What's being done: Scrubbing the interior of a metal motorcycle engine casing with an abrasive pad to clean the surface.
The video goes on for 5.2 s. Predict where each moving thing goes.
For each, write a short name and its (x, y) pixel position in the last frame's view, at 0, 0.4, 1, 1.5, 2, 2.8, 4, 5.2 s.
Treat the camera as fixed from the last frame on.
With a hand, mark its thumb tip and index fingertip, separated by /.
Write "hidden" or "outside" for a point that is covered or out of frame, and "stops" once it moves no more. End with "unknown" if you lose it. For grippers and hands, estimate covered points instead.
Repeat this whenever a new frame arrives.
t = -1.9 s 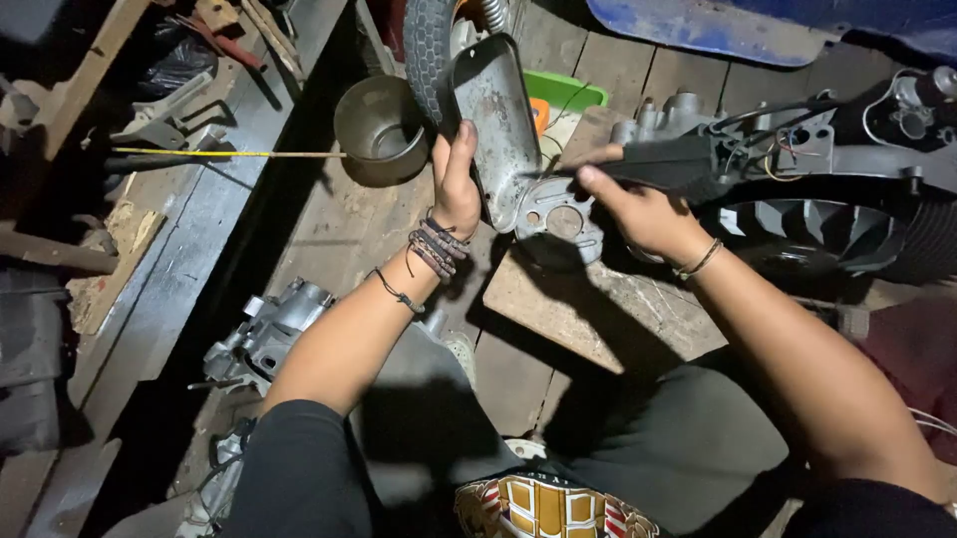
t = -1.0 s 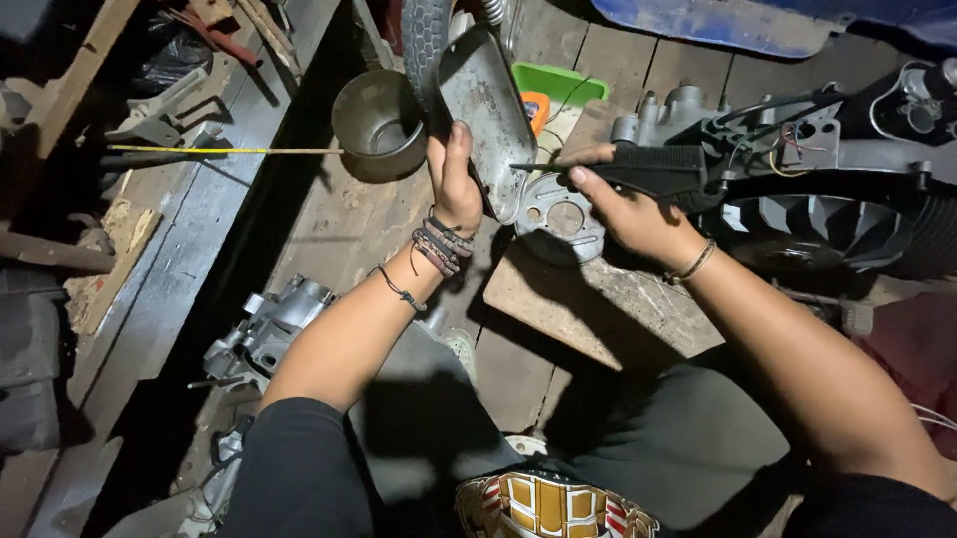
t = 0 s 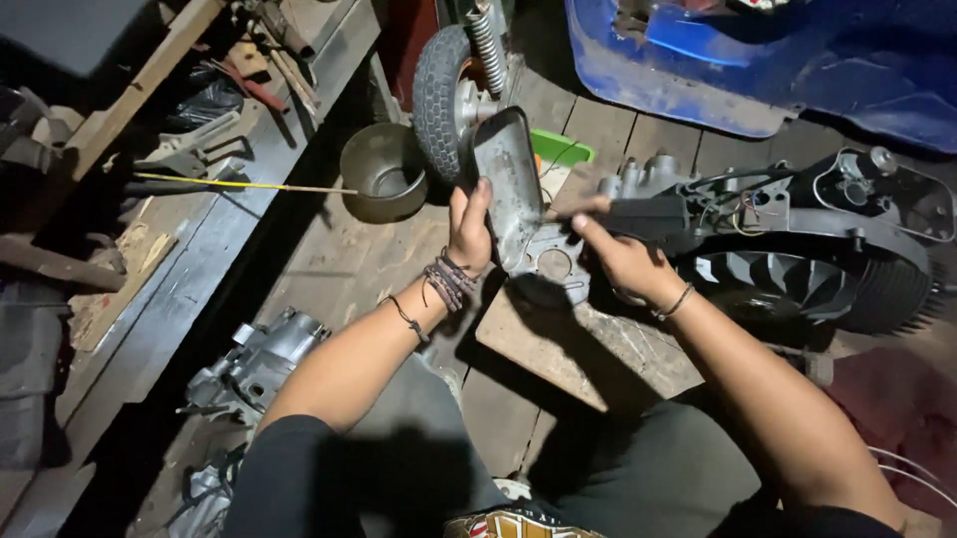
gray metal engine casing: (510, 185) (500, 183) (492, 178) (515, 178) (539, 208) (507, 200) (504, 200) (489, 182)
black pointed abrasive pad: (640, 218) (641, 228) (613, 258) (639, 238) (645, 250) (666, 222) (657, 216) (636, 226)
left hand: (484, 194)/(484, 170) (476, 182)/(512, 165) (465, 188)/(465, 161) (498, 195)/(496, 170) (559, 274)/(558, 253) (531, 245)/(523, 197) (529, 235)/(498, 154) (503, 219)/(517, 218)
right hand: (562, 224)/(581, 252) (572, 229)/(566, 219) (556, 246)/(543, 244) (606, 202)/(585, 192) (589, 212)/(597, 206) (604, 204)/(587, 187) (593, 213)/(582, 206) (579, 218)/(568, 215)

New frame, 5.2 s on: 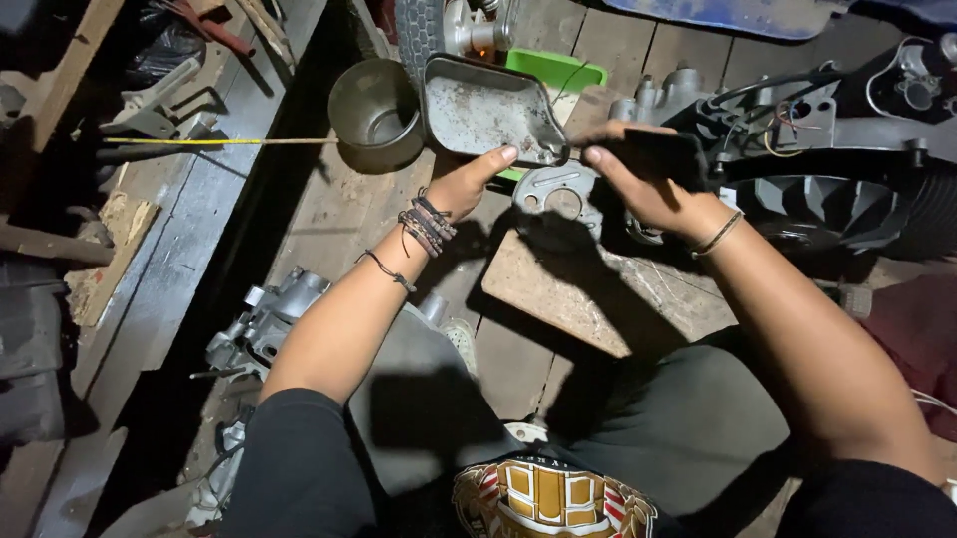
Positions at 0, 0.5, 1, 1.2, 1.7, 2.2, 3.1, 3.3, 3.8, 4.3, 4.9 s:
gray metal engine casing: (490, 114) (507, 124) (505, 120) (505, 123) (504, 121) (526, 149) (522, 184) (520, 184) stops
black pointed abrasive pad: (659, 155) (662, 148) (663, 147) (668, 152) (682, 144) (682, 129) (669, 134) (671, 138) (649, 169) (688, 139) (700, 131)
left hand: (507, 157)/(524, 154) (513, 170)/(523, 163) (508, 167)/(518, 159) (506, 171)/(519, 162) (510, 168)/(520, 159) (533, 188)/(527, 183) (496, 98)/(540, 133) (480, 102)/(531, 112) (482, 99)/(525, 101) (469, 104)/(537, 123) (467, 98)/(535, 115)
right hand: (592, 149)/(579, 146) (593, 146)/(586, 150) (588, 158)/(581, 155) (598, 146)/(583, 142) (602, 138)/(586, 132) (601, 138)/(601, 130) (591, 161)/(591, 154) (597, 147)/(586, 145) (581, 163)/(573, 157) (607, 138)/(598, 126) (614, 134)/(611, 116)

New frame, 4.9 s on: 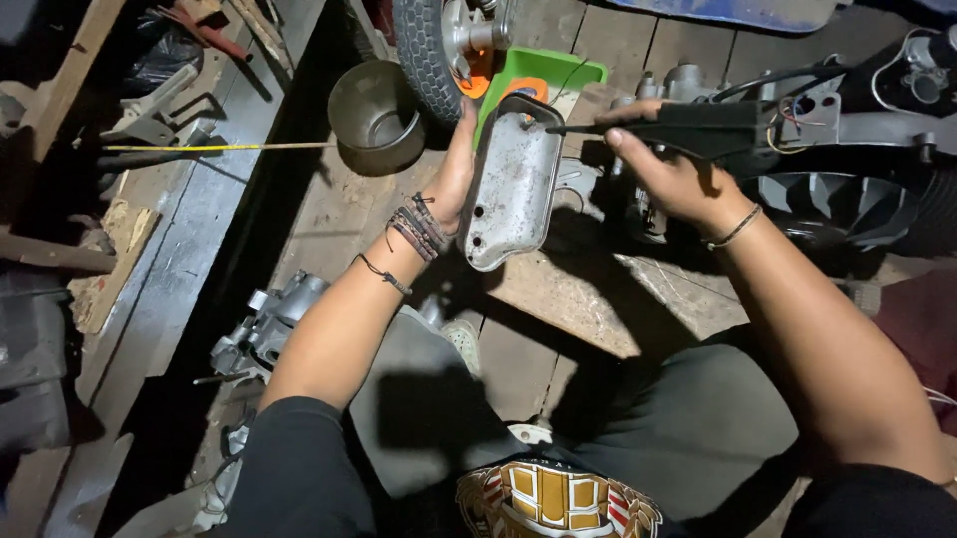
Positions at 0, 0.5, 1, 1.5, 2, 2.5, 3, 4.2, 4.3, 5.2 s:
gray metal engine casing: (514, 181) (516, 189) (520, 187) (524, 188) (527, 175) (494, 136) (500, 141) (540, 193) (538, 189) (527, 191)
black pointed abrasive pad: (700, 130) (706, 135) (696, 143) (700, 151) (666, 163) (603, 244) (638, 201) (669, 184) (672, 174) (686, 168)
left hand: (463, 102)/(532, 117) (484, 115)/(528, 127) (490, 118)/(530, 131) (487, 111)/(538, 125) (474, 110)/(527, 107) (427, 101)/(494, 85) (434, 102)/(506, 84) (499, 128)/(526, 120) (503, 122)/(548, 127) (496, 123)/(538, 139)
right hand: (613, 135)/(610, 116) (615, 141)/(604, 129) (609, 146)/(597, 133) (607, 141)/(595, 129) (590, 155)/(579, 149) (565, 209)/(544, 193) (575, 186)/(565, 181) (597, 159)/(584, 142) (603, 153)/(586, 138) (607, 145)/(589, 138)

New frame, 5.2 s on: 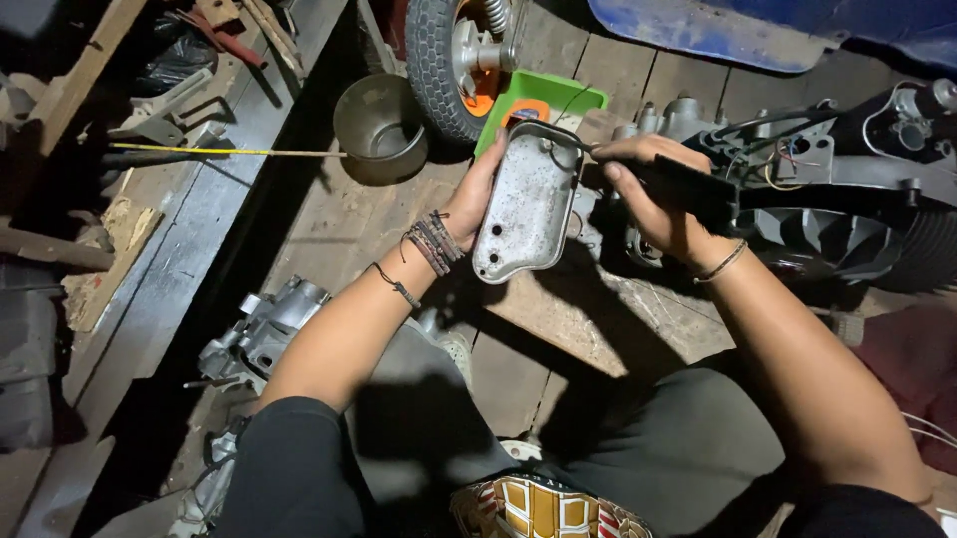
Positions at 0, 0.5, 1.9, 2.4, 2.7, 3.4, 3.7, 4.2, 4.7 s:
gray metal engine casing: (528, 202) (521, 209) (499, 120) (496, 118) (493, 119) (462, 113) (472, 120) stops
black pointed abrasive pad: (683, 187) (713, 164) (604, 130) (690, 143) (663, 177) (669, 161) (685, 154) (627, 252) (606, 282)
left hand: (501, 134)/(540, 152) (503, 145)/(532, 166) (511, 181)/(506, 152) (484, 131)/(494, 104) (475, 147)/(487, 158) (481, 166)/(459, 124) (488, 193)/(488, 177) (429, 129)/(460, 95) (413, 126)/(458, 93)
right hand: (609, 161)/(592, 153) (624, 162)/(623, 167) (586, 161)/(583, 181) (612, 148)/(614, 147) (581, 172)/(575, 165) (587, 167)/(570, 165) (601, 161)/(584, 161) (561, 220)/(553, 211) (548, 229)/(547, 231)

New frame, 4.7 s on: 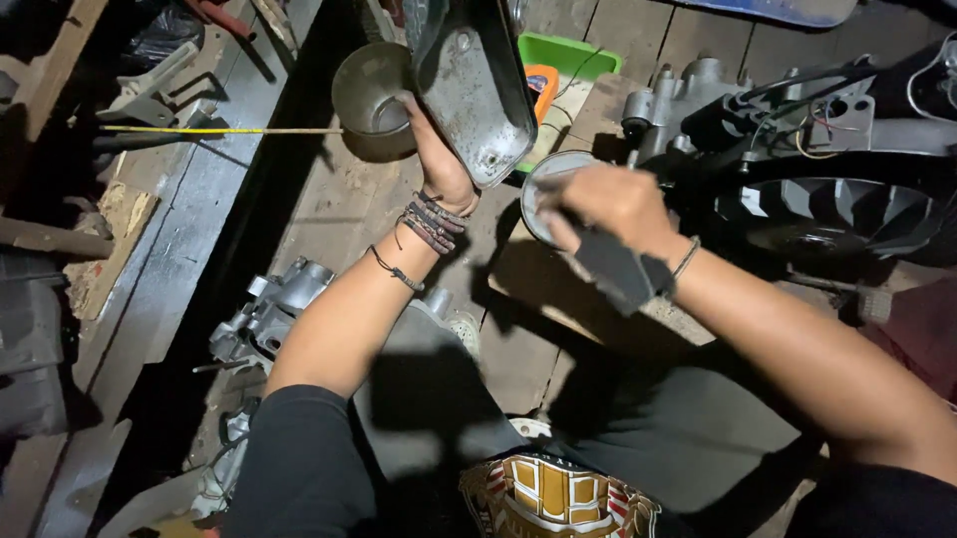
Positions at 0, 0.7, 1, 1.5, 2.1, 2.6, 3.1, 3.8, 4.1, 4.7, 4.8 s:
gray metal engine casing: (474, 90) (491, 89) (489, 90) (497, 97) (542, 150) (545, 158) (548, 173) (540, 166) (544, 176) stops
black pointed abrasive pad: (615, 266) (606, 275) (607, 273) (642, 220) (679, 190) (685, 181) (685, 176) (680, 170) (678, 166) (690, 164) (689, 159)
left hand: (407, 101)/(455, 62) (422, 102)/(468, 64) (417, 90)/(454, 61) (447, 76)/(506, 58) (512, 102)/(558, 115) (520, 97)/(540, 115) (524, 114)/(548, 141) (511, 118)/(543, 137) (522, 126)/(554, 151) (519, 116)/(546, 144) (525, 120)/(551, 149)
right hand: (553, 210)/(551, 212) (538, 226)/(538, 219) (530, 225)/(529, 221) (572, 198)/(569, 185) (603, 167)/(601, 154) (617, 145)/(617, 144) (618, 138)/(622, 136) (617, 154)/(623, 146) (621, 161)/(630, 144) (627, 145)/(631, 150) (633, 143)/(638, 147)

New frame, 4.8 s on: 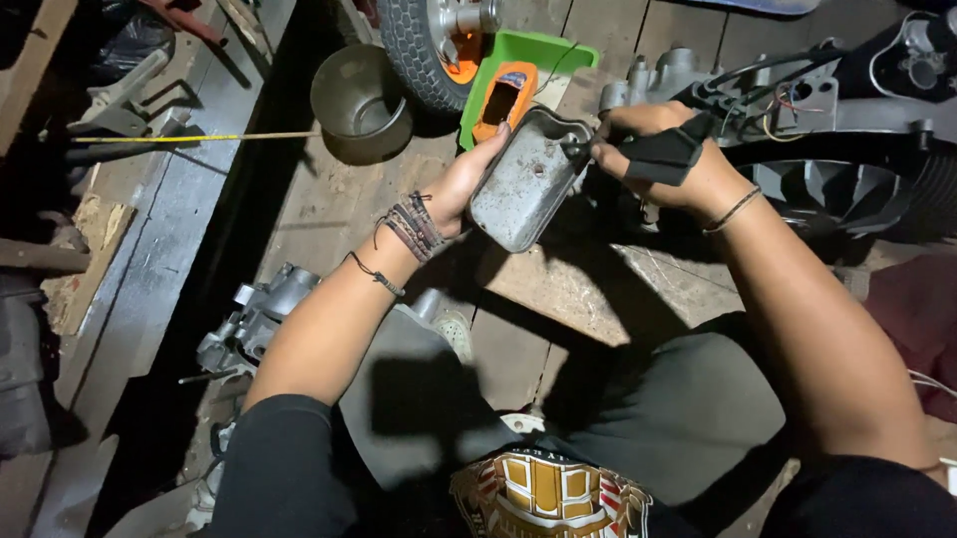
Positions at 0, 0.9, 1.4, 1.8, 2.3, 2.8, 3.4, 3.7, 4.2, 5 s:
gray metal engine casing: (529, 178) (520, 170) (518, 172) (523, 172) (517, 162) (520, 175) (513, 108) (485, 91) (445, 91) (464, 98)
black pointed abrasive pad: (664, 154) (665, 166) (658, 167) (651, 171) (671, 165) (711, 149) (655, 164) (615, 180) (649, 232) (563, 239)
left hand: (502, 121)/(531, 149) (491, 123)/(528, 142) (492, 111)/(518, 134) (495, 116)/(521, 143) (473, 95)/(524, 122) (491, 126)/(529, 138) (394, 77)/(476, 72) (385, 94)/(451, 47) (344, 100)/(409, 49) (380, 137)/(421, 72)
right hand: (608, 140)/(614, 144) (601, 153)/(618, 149) (596, 150)/(598, 146) (598, 150)/(599, 150) (597, 138)/(601, 136) (629, 92)/(621, 76) (602, 122)/(604, 116) (558, 147)/(563, 136) (565, 189)/(541, 165) (528, 205)/(505, 181)

